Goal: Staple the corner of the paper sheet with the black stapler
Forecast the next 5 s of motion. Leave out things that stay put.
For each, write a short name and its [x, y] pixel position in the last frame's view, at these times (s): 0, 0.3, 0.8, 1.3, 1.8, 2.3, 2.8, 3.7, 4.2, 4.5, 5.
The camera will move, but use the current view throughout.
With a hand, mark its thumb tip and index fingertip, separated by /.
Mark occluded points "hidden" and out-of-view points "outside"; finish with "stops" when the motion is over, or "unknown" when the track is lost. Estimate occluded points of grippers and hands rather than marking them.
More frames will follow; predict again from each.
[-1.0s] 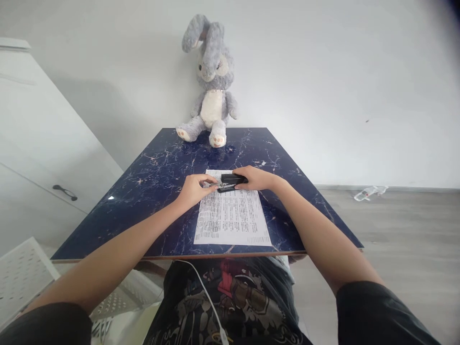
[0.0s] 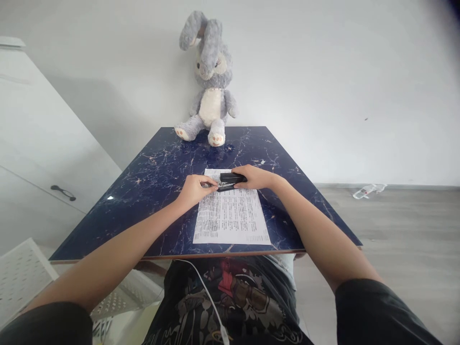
black stapler: [231, 180] [230, 180] [229, 182] [225, 186] [235, 172] [261, 167] [252, 171] [246, 173] [237, 171] [229, 186] [276, 188]
printed paper sheet: [231, 208] [231, 208] [231, 208] [231, 208] [231, 208] [220, 199] [219, 200] [221, 205] [221, 205] [228, 211] [271, 210]
left hand: [218, 187]/[219, 186] [216, 188]/[217, 187] [213, 189]/[214, 188] [214, 190]/[218, 180] [220, 183]/[221, 175] [219, 196]/[221, 181] [218, 200]/[224, 186] [220, 204]/[225, 190] [218, 188]/[220, 186] [211, 181]/[212, 186] [213, 189]/[212, 194]
right hand: [235, 187]/[236, 182] [236, 187]/[236, 182] [233, 187]/[234, 182] [227, 190]/[228, 185] [237, 179]/[240, 174] [262, 172]/[264, 170] [251, 177]/[253, 175] [234, 179]/[232, 171] [230, 169]/[239, 171] [224, 188]/[232, 187] [274, 174]/[273, 180]

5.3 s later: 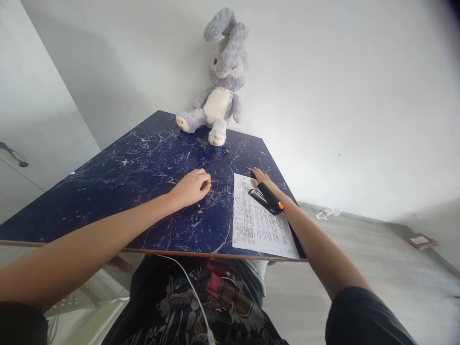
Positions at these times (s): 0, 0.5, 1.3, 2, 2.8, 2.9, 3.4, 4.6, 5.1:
black stapler: [267, 198] [212, 179] [212, 190] [230, 182] [230, 184] [230, 183] [221, 175] [224, 183] [226, 184]
printed paper sheet: [259, 217] [200, 201] [197, 201] [230, 199] [226, 200] stops
left hand: [210, 184]/[208, 189] [204, 174]/[202, 178] [210, 181]/[209, 187] [210, 189]/[213, 181] [200, 180]/[209, 176] [202, 180]/[210, 176] [203, 167]/[202, 165] [216, 177]/[214, 167] [213, 167]/[210, 167]
right hand: [253, 179]/[251, 171] [201, 164]/[197, 157] [197, 182]/[191, 172] [231, 187]/[228, 182] [244, 190]/[230, 179] [239, 191]/[227, 180] [229, 180]/[214, 172] [218, 187]/[214, 173] [228, 168]/[226, 165]

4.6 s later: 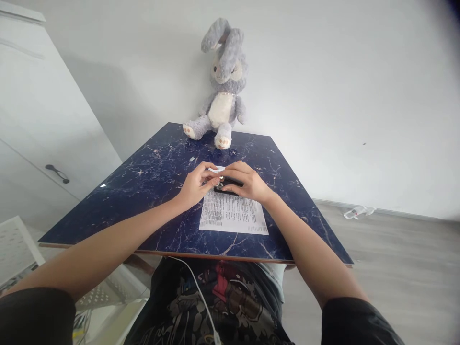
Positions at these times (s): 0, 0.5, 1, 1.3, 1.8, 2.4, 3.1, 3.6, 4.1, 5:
black stapler: [230, 185] [232, 185] [233, 185] [233, 185] [233, 185] [233, 185] [233, 185] [233, 185] [233, 185] [221, 189]
strip of staples: hidden [226, 168] [259, 169] [258, 168] hidden hidden hidden hidden hidden hidden
strip of staples: hidden hidden hidden [196, 160] [193, 162] [195, 157] [214, 178] [216, 182] [216, 182] hidden
left hand: [220, 179]/[218, 170] [214, 170]/[213, 170] [193, 166]/[195, 159] [193, 168]/[197, 165] [192, 169]/[196, 170] [197, 161]/[198, 156] [214, 181]/[217, 179] [215, 186]/[217, 182] [215, 186]/[217, 184] [215, 193]/[215, 182]
right hand: [222, 189]/[218, 176] [231, 170]/[229, 167] [260, 170]/[263, 170] [260, 170]/[262, 170] [253, 171]/[251, 172] [251, 173]/[249, 175] [249, 174]/[247, 175] [249, 174]/[246, 175] [249, 174]/[247, 176] [215, 195]/[216, 190]

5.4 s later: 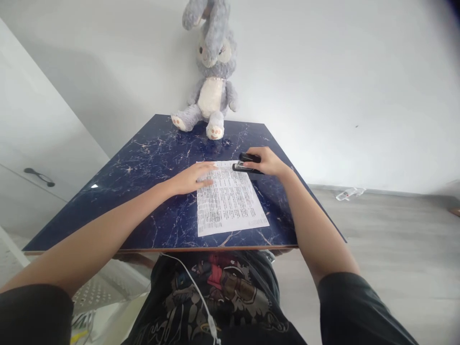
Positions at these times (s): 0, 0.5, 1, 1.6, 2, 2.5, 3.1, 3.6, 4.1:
black stapler: [249, 162] [258, 171] [247, 177] [241, 176] [242, 173] [237, 174] [231, 177] [235, 174] [225, 169]
printed paper sheet: [227, 198] [218, 196] [214, 198] [205, 206] [205, 208] [205, 209] [205, 210] [205, 209] [202, 211]
left hand: [213, 181]/[218, 170] [206, 189]/[212, 175] [213, 195]/[221, 183] [216, 200]/[227, 184] [215, 203]/[228, 186] [216, 203]/[229, 189] [216, 203]/[228, 190] [215, 202]/[228, 190] [207, 170]/[209, 177]
right hand: [242, 165]/[248, 163] [254, 174]/[255, 173] [244, 180]/[251, 176] [234, 179]/[243, 176] [235, 177]/[244, 174] [231, 178]/[236, 176] [228, 178]/[232, 179] [231, 177]/[234, 176] [220, 159]/[225, 164]

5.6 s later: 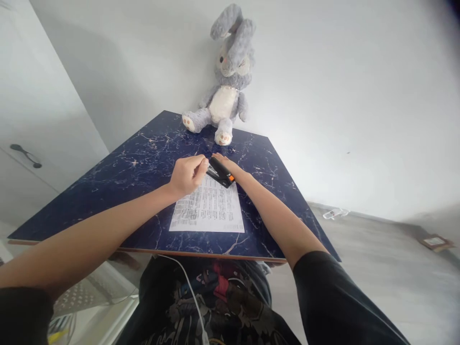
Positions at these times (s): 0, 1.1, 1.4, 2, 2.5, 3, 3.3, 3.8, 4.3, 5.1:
black stapler: [221, 172] [240, 178] [239, 183] [239, 183] [222, 177] [230, 183] stops
printed paper sheet: [208, 200] [231, 204] stops
strip of staples: hidden [184, 156] [184, 156] [184, 156] [184, 156] hidden hidden hidden hidden [207, 164]
strip of staples: hidden hidden hidden hidden hidden hidden hidden [235, 166] [259, 173] [257, 169]
left hand: [208, 161]/[203, 176] [209, 181]/[210, 179] [209, 181]/[210, 179] [214, 168]/[217, 171] [214, 168]/[215, 168] [219, 168]/[213, 163] [229, 182]/[223, 173] [213, 161]/[212, 163] [185, 164]/[190, 163] [210, 166]/[210, 166]
right hand: [215, 166]/[209, 161] [238, 183]/[235, 173] [246, 189]/[236, 178] [247, 193]/[236, 181] [233, 180]/[219, 176] [231, 190]/[231, 181] [223, 191]/[217, 181] [243, 171]/[235, 167] [263, 174]/[262, 174] [265, 175]/[259, 171]

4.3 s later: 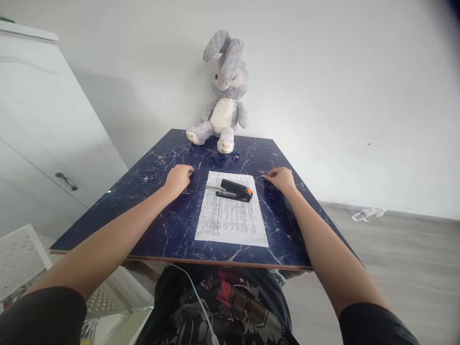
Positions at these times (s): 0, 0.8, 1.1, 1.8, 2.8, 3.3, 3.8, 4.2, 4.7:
strip of staples: hidden [208, 174] [215, 181] [217, 184] [215, 185] [215, 186] hidden hidden hidden
left hand: [190, 175]/[195, 173] [211, 175]/[211, 175] [215, 185]/[215, 180] [218, 189]/[217, 183] [214, 186]/[215, 186] [215, 190]/[216, 186] [215, 190]/[216, 186] [213, 190]/[214, 189] [214, 189]/[215, 184]
right hand: [268, 177]/[267, 177] [270, 178]/[264, 175] [271, 179]/[264, 175] [270, 179]/[263, 176] [269, 179]/[263, 176] [268, 179]/[263, 177] [268, 178]/[263, 177] [268, 179]/[263, 177] [235, 192]/[235, 187]

